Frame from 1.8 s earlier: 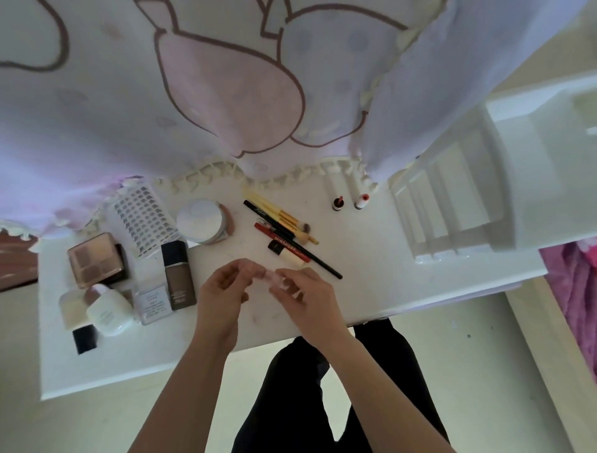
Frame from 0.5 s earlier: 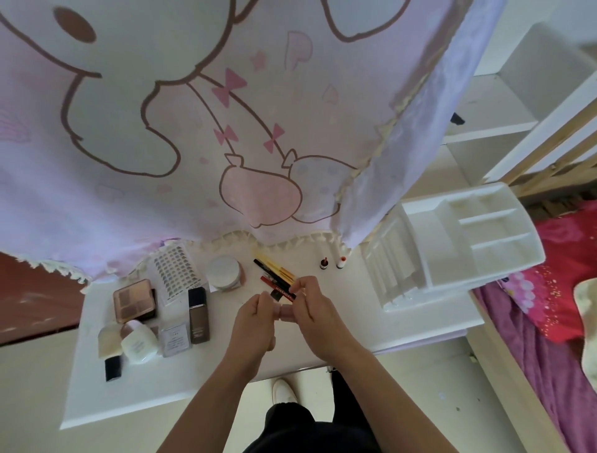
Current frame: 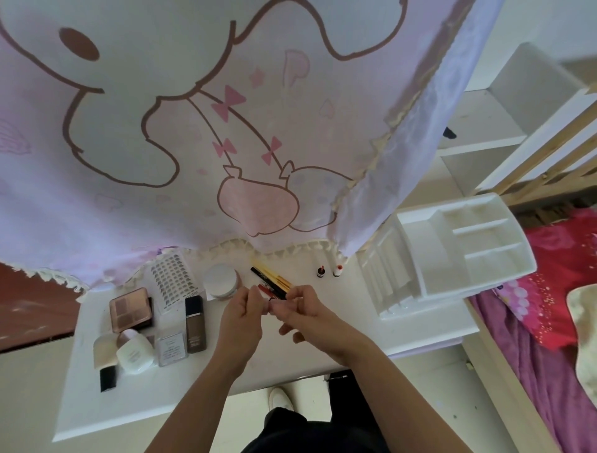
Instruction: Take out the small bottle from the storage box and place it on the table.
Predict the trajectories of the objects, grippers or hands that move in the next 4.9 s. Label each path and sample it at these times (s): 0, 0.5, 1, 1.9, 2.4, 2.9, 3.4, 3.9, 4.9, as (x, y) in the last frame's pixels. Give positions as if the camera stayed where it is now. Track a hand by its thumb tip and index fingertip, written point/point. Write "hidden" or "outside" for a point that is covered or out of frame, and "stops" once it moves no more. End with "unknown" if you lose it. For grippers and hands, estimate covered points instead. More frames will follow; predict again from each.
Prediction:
pink lip gloss applicator cap: (264, 305) (274, 306) (278, 311) (269, 310) (303, 300) (326, 285) stops
pink lip gloss tube: (278, 306) (289, 306) (290, 314) (337, 311) (355, 297) (344, 282) stops
cream lip tint tube: (285, 312) (285, 312) (285, 312) (285, 312) (285, 312) (285, 312) (285, 312) (285, 312) (235, 305)
black lip tint applicator cap: (274, 302) (274, 302) (274, 302) (274, 302) (274, 302) (274, 302) (274, 302) (274, 302) (254, 300)
left hand: (256, 287)/(262, 308) (267, 288)/(271, 306) (272, 294)/(277, 314) (258, 292)/(272, 316) (308, 308)/(312, 301) (331, 282)/(324, 281) (328, 293)/(316, 280) (284, 299)/(267, 310) (226, 295)/(234, 311)
right hand: (275, 300)/(283, 302) (290, 289)/(280, 305) (299, 314)/(294, 311) (335, 326)/(329, 307) (349, 304)/(350, 295) (341, 286)/(345, 281) (337, 291)/(346, 279) (317, 332)/(320, 326) (254, 285)/(257, 259)

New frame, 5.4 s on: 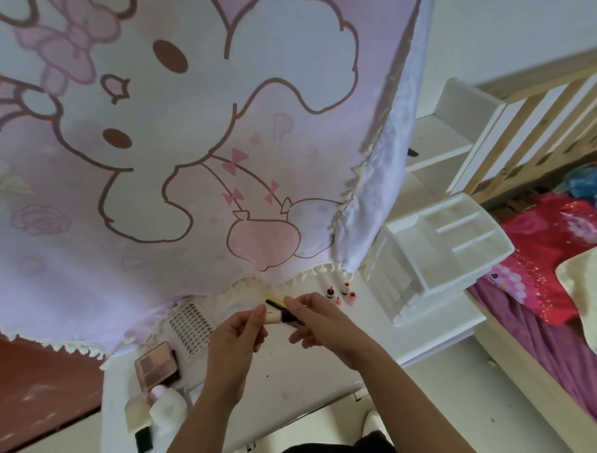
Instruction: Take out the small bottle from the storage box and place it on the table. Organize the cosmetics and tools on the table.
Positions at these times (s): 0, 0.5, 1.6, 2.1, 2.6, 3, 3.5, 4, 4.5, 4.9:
cream lip tint tube: (271, 318) (278, 317) (329, 314) (343, 316) stops
black lip tint applicator cap: (289, 316) (298, 317) (368, 305) (360, 311) stops
left hand: (262, 308)/(272, 315) (268, 304)/(277, 312) (336, 321)/(331, 317) (347, 318)/(342, 313) (346, 317)/(341, 312) (345, 318)/(338, 313) (316, 325)/(315, 331) (213, 365)/(212, 373) (199, 344)/(199, 349) (196, 332)/(198, 334)
right hand: (285, 301)/(287, 311) (296, 305)/(293, 316) (365, 311)/(367, 303) (358, 316)/(359, 311) (355, 311)/(356, 309) (354, 312)/(356, 308) (371, 333)/(372, 325) (277, 336)/(277, 323) (239, 340)/(241, 302) (236, 333)/(248, 298)

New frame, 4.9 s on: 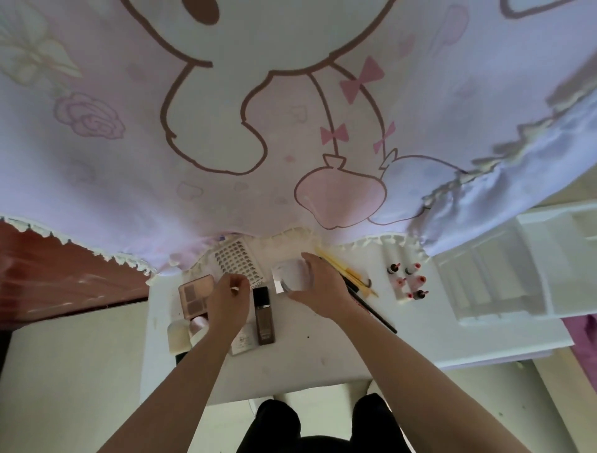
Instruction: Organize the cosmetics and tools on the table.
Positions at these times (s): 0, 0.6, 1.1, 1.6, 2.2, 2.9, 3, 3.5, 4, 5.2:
round loose powder jar: (297, 275) (314, 272) (303, 294) (311, 305) (316, 309) (324, 311) (322, 313) (326, 319) (327, 322) (317, 297)
round white jar lid: (295, 272) (306, 271) (300, 288) (310, 297) (320, 306) (333, 311) (332, 314) (336, 319) (338, 324) (391, 300)
left hand: (245, 279)/(246, 282) (312, 265)/(319, 265) (317, 315)/(309, 273) (335, 331)/(317, 287) (313, 275)/(361, 297) (324, 274)/(363, 310) (324, 277)/(358, 312) (332, 279)/(368, 314) (339, 287)/(364, 316) (303, 275)/(333, 290)
right hand: (286, 290)/(303, 254) (309, 299)/(324, 250) (371, 281)/(369, 259) (351, 310)/(339, 294) (322, 336)/(334, 275) (336, 338)/(347, 289) (336, 334)/(347, 301) (337, 338)/(346, 292) (346, 357)/(352, 291) (377, 328)/(402, 277)

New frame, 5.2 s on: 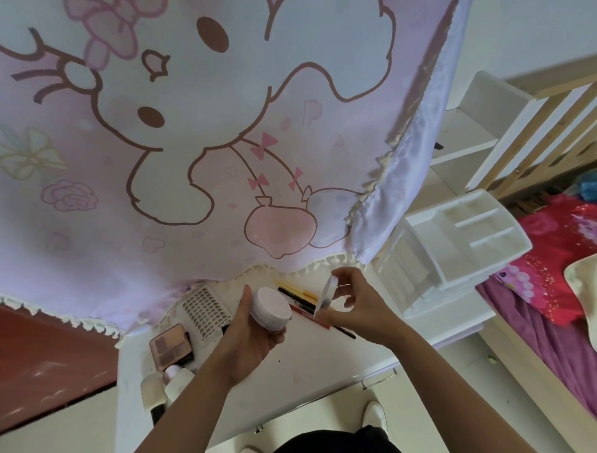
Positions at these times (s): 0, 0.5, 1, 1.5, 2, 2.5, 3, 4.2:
round loose powder jar: (271, 309) (319, 329) (291, 313) (319, 288) (309, 310) (325, 299) (329, 295) (332, 297)
round white jar lid: (326, 295) (380, 335) (333, 344) (342, 348) (363, 340) (374, 326) (376, 320) (385, 321)
red cosmetic pencil: (310, 316) (310, 316) (310, 316) (310, 316) (304, 349) (282, 408) hidden hidden
long thin black pencil: (340, 328) (340, 328) (340, 328) (340, 328) (316, 349) (295, 403) hidden hidden
thick black makeup pen: (297, 298) (297, 298) (297, 298) (297, 298) (278, 300) (275, 318) stops
yellow brush with beige bristles: (298, 293) (298, 293) (298, 293) (298, 293) (283, 291) (280, 324) stops
left hand: (253, 289)/(283, 300) (334, 347)/(319, 320) (311, 324)/(289, 306) (337, 299)/(314, 280) (325, 325)/(304, 302) (337, 318)/(315, 288) (336, 313)/(320, 286) (315, 308)/(305, 291)
right hand: (316, 316)/(329, 275) (369, 354)/(385, 322) (325, 362)/(335, 326) (336, 365)/(347, 332) (353, 355)/(370, 331) (362, 340)/(386, 319) (362, 331)/(388, 313) (370, 329)/(390, 318)

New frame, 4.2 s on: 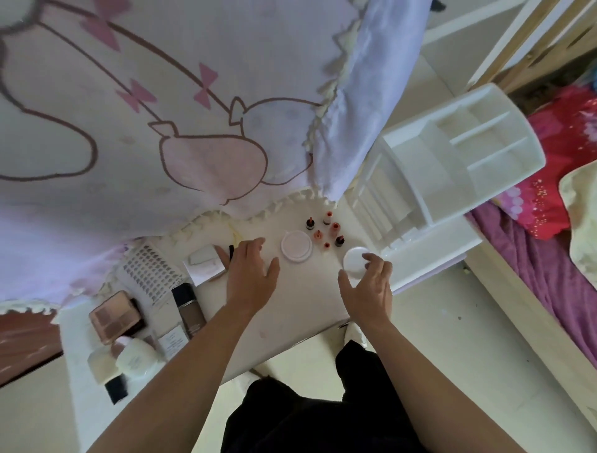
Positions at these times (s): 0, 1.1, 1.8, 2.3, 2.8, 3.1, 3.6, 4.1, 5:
square silver powder compact: (203, 264) (196, 266) (167, 263) (175, 283) (176, 286) (171, 283) (174, 278) (180, 276) (192, 288)
left hand: (275, 260)/(262, 240) (180, 315)/(181, 306) (157, 251)/(181, 251) (157, 257)/(190, 248) (173, 288)/(188, 261) (172, 287)/(173, 260) (172, 277)/(176, 258) (168, 264)/(171, 267) (176, 278)/(187, 261)
right hand: (340, 276)/(364, 261) (206, 287)/(201, 258) (181, 296)/(194, 249) (178, 313)/(162, 247) (181, 317)/(173, 260) (182, 299)/(181, 269) (180, 293)/(183, 266) (188, 285)/(183, 265) (193, 280)/(227, 300)

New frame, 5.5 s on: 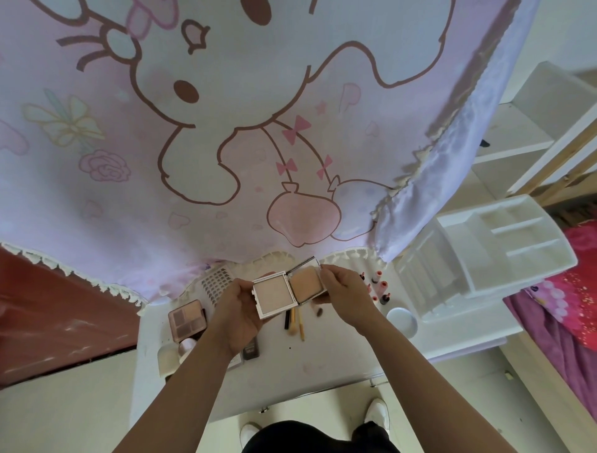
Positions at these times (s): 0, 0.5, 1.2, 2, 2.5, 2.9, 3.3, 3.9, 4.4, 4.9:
square silver powder compact: (289, 289) (313, 304) (367, 344) (364, 334) stops
dusty pink compact: hidden (273, 293) (273, 293) (273, 293) (273, 293) (255, 284) (208, 284) (250, 284) (256, 290) (266, 291)
thick black makeup pen: (287, 319) (287, 319) (287, 319) (287, 319) (287, 319) (271, 286) (244, 299) (253, 331) stops
yellow brush with dark bristles: hidden hidden (306, 294) (306, 294) (306, 294) (286, 294) (254, 295) (261, 322) stops
yellow brush with beige bristles: (294, 321) (294, 321) (294, 321) (294, 321) (294, 321) (284, 298) (253, 301) (259, 331) stops
left hand: (255, 288)/(277, 277) (291, 322)/(300, 303) (356, 364)/(353, 345) (311, 337)/(313, 333) (266, 316)/(261, 286) (262, 299)/(249, 279) (213, 285)/(203, 287) (238, 277)/(250, 281) (262, 292)/(268, 296) (273, 292)/(280, 281)
right hand: (322, 272)/(318, 289) (334, 280)/(324, 285) (386, 353)/(377, 344) (379, 331)/(375, 324) (298, 316)/(301, 296) (284, 322)/(283, 303) (257, 320)/(252, 301) (261, 289)/(258, 277) (270, 299)/(266, 286) (273, 290)/(262, 280)

